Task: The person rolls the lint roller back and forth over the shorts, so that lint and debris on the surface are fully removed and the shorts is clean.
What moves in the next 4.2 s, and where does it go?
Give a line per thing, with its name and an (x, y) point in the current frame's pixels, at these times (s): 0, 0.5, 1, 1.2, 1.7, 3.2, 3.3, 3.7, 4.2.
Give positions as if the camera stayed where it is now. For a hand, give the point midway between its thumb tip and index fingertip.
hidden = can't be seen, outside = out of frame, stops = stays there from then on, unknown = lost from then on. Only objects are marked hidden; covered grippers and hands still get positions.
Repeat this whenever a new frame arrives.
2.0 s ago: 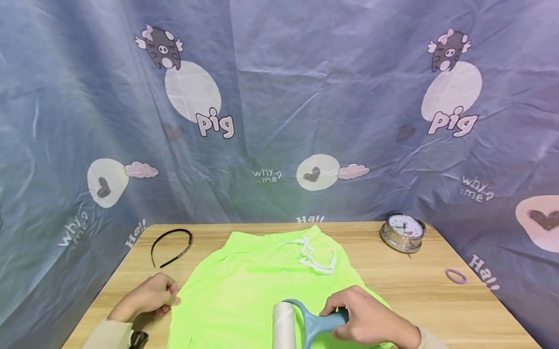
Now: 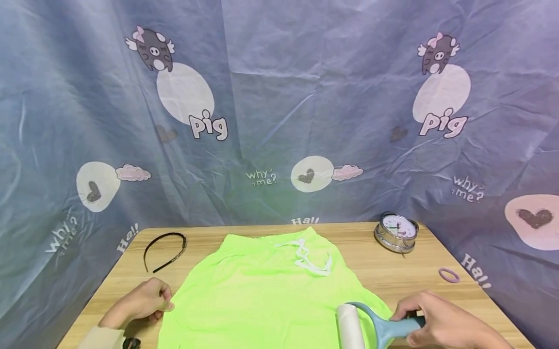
blue-handled lint roller: (375, 329) (396, 332) (409, 336) (415, 338) (433, 342) hidden (439, 313) (430, 286) (432, 283)

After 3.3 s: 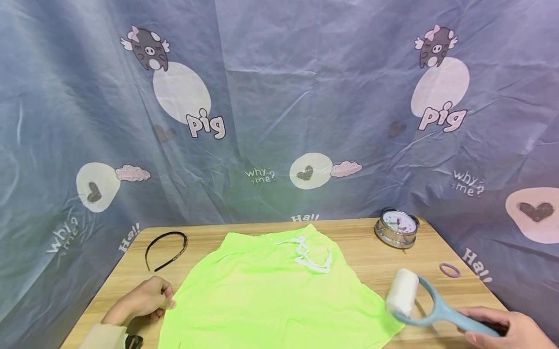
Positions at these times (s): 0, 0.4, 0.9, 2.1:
blue-handled lint roller: (439, 308) (430, 281) (432, 278) hidden
right hand: (464, 320) (453, 294) (450, 289) unknown

